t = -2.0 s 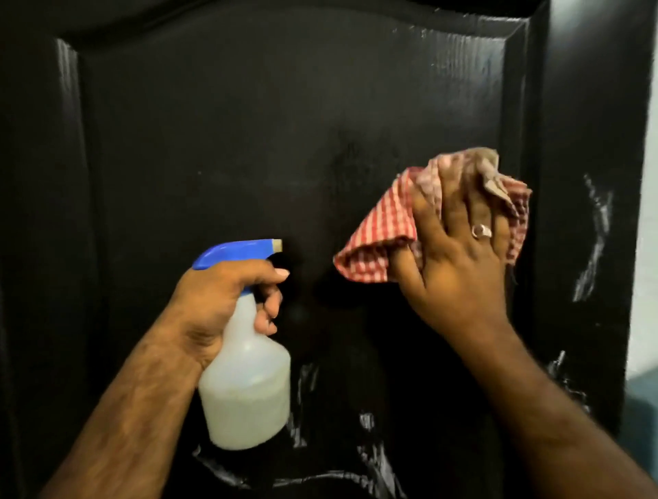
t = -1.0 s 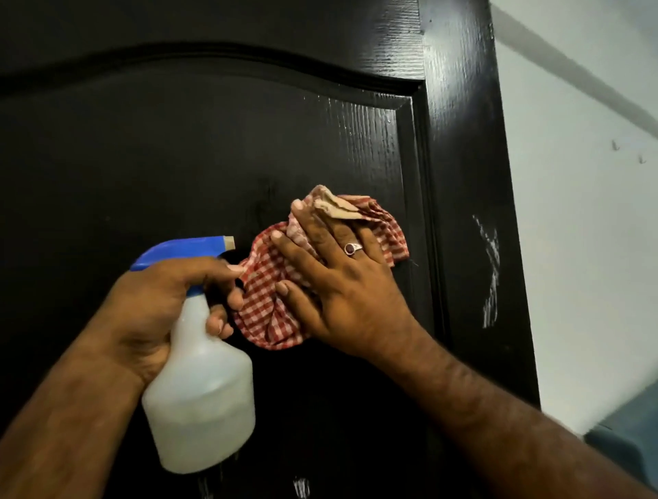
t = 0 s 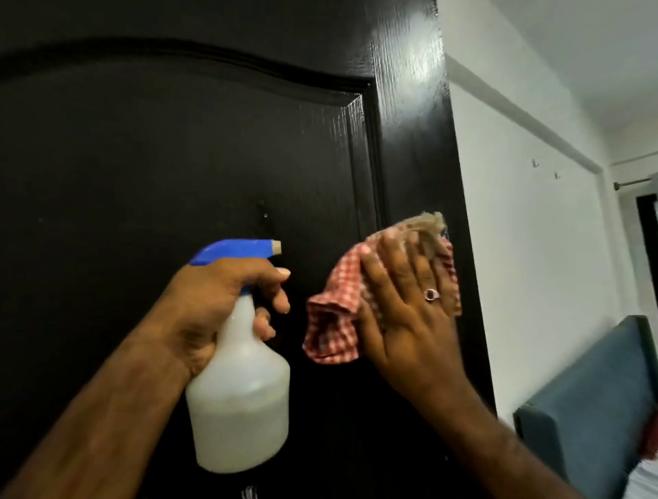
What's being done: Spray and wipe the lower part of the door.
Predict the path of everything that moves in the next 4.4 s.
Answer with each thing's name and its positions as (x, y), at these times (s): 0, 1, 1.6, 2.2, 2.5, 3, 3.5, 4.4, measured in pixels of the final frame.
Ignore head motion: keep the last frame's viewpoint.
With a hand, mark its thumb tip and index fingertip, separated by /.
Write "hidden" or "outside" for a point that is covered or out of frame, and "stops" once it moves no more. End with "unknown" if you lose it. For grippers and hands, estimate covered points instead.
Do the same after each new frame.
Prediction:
translucent spray bottle with blue trigger head: (239, 365) (323, 379) (305, 390) (321, 455) outside outside outside outside
red and white checkered cloth: (382, 286) (428, 326) (420, 277) (423, 354) (439, 374) (424, 369) (334, 324) (300, 243)
left hand: (284, 273)/(286, 260) (359, 293)/(356, 304) (334, 311)/(335, 327) (352, 370)/(346, 361) (357, 407)/(355, 413) (331, 427)/(330, 418) (269, 417)/(277, 432) (174, 449)/(178, 461)
right hand: (364, 294)/(375, 246) (391, 355)/(408, 291) (391, 306)/(406, 243) (396, 383)/(406, 322) (404, 396)/(423, 335) (388, 389)/(404, 332) (309, 345)/(314, 292) (268, 256)/(266, 211)

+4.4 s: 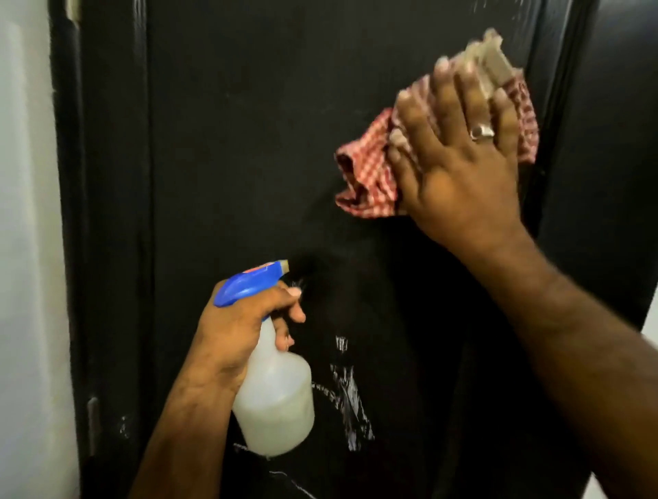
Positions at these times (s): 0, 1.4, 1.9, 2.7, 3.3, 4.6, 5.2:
translucent spray bottle with blue trigger head: (269, 365) (169, 435) (188, 411) (191, 446) (223, 489) (349, 483) (207, 465)
red and white checkered cloth: (442, 132) (296, 325) (273, 303) (282, 317) (334, 359) (476, 457) (343, 413)
left hand: (294, 289)/(295, 296) (197, 370)/(200, 364) (213, 356)/(217, 366) (223, 385)/(220, 399) (261, 426)/(254, 442) (395, 436)/(388, 445) (234, 406)/(235, 401)
right hand: (401, 142)/(412, 88) (286, 353)/(277, 320) (254, 327)/(246, 292) (268, 342)/(265, 304) (319, 382)/(310, 341) (433, 475)/(465, 425) (329, 441)/(319, 393)

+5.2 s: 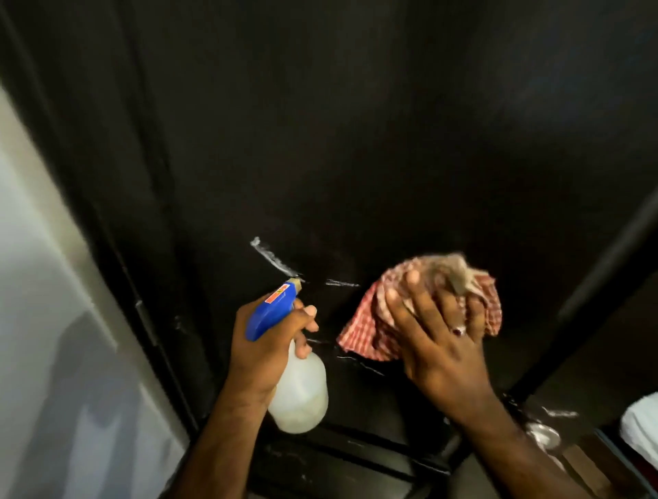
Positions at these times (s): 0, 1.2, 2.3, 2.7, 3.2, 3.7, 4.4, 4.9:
translucent spray bottle with blue trigger head: (295, 365) (197, 373) (124, 338) (118, 317) (103, 310) (89, 294) (11, 204) outside
red and white checkered cloth: (424, 306) (268, 279) (177, 271) (93, 63) (79, 40) (91, 125) outside outside
left hand: (306, 309)/(307, 305) (198, 311)/(196, 305) (113, 275)/(108, 277) (98, 250)/(104, 252) (76, 241)/(76, 245) (62, 218)/(72, 222) outside outside
right hand: (407, 330)/(397, 289) (274, 309)/(244, 274) (173, 295)/(146, 259) (85, 104)/(66, 42) (82, 95)/(33, 16) (106, 158)/(55, 112) outside outside

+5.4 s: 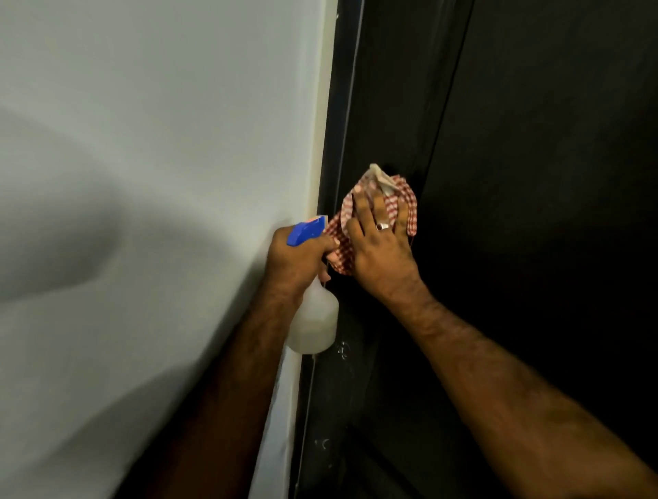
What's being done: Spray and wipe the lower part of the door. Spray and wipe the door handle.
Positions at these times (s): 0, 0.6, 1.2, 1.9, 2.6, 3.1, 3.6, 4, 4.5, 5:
translucent spray bottle with blue trigger head: (313, 294) (333, 296) (390, 301) (334, 414) outside outside outside outside outside outside
red and white checkered cloth: (372, 218) (381, 180) (554, 137) (427, 328) outside outside outside outside outside outside
left hand: (327, 241)/(319, 240) (342, 239)/(343, 238) (405, 246)/(404, 239) (344, 364)/(342, 362) outside/(470, 498) outside outside outside outside outside
right hand: (348, 250)/(355, 212) (370, 198)/(364, 165) (534, 174)/(536, 120) (420, 350)/(412, 312) outside outside outside outside outside outside

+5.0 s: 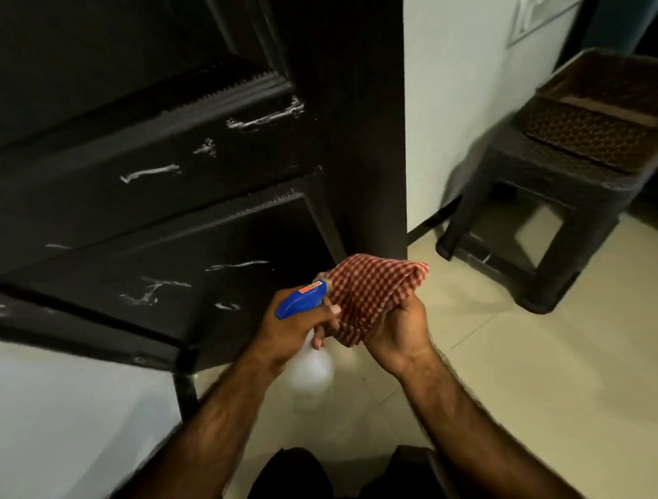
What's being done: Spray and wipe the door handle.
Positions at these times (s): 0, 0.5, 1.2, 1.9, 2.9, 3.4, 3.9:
translucent spray bottle with blue trigger head: (309, 355) (219, 355) (231, 340) (191, 355) (28, 97) (32, 78) (49, 44)
red and white checkered cloth: (370, 293) (283, 276) (307, 276) (261, 300) outside outside outside
left hand: (333, 307)/(330, 315) (256, 316)/(242, 327) (266, 299)/(258, 316) (228, 312)/(221, 326) outside outside outside
right hand: (388, 278)/(357, 278) (299, 265)/(279, 261) (320, 267)/(294, 268) (254, 281)/(253, 285) outside outside outside

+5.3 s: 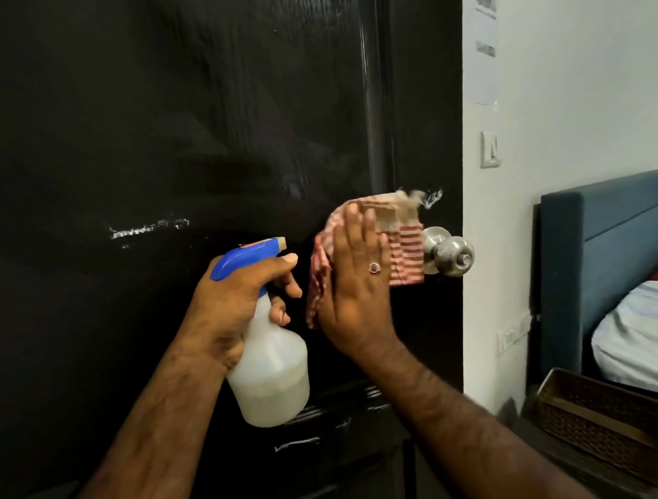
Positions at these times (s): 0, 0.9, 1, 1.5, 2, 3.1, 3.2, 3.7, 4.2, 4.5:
translucent spray bottle with blue trigger head: (265, 340) (253, 320) (251, 322) (218, 336) (174, 350) (15, 392) (0, 401) outside outside outside
red and white checkered cloth: (367, 249) (372, 226) (355, 259) (332, 277) (326, 224) (180, 288) (227, 258) (164, 284) (123, 307) (50, 174)
left hand: (291, 255)/(289, 245) (279, 240)/(277, 247) (277, 241)/(274, 245) (243, 248)/(241, 253) (203, 263)/(201, 271) (53, 293)/(46, 301) (41, 298)/(37, 307) outside outside outside
right hand: (330, 259)/(341, 218) (354, 229)/(372, 189) (321, 270)/(340, 225) (316, 285)/(318, 248) (280, 231)/(298, 189) (164, 316)/(146, 270) (207, 281)/(200, 235) (146, 309)/(138, 261) (103, 339)/(75, 294) outside

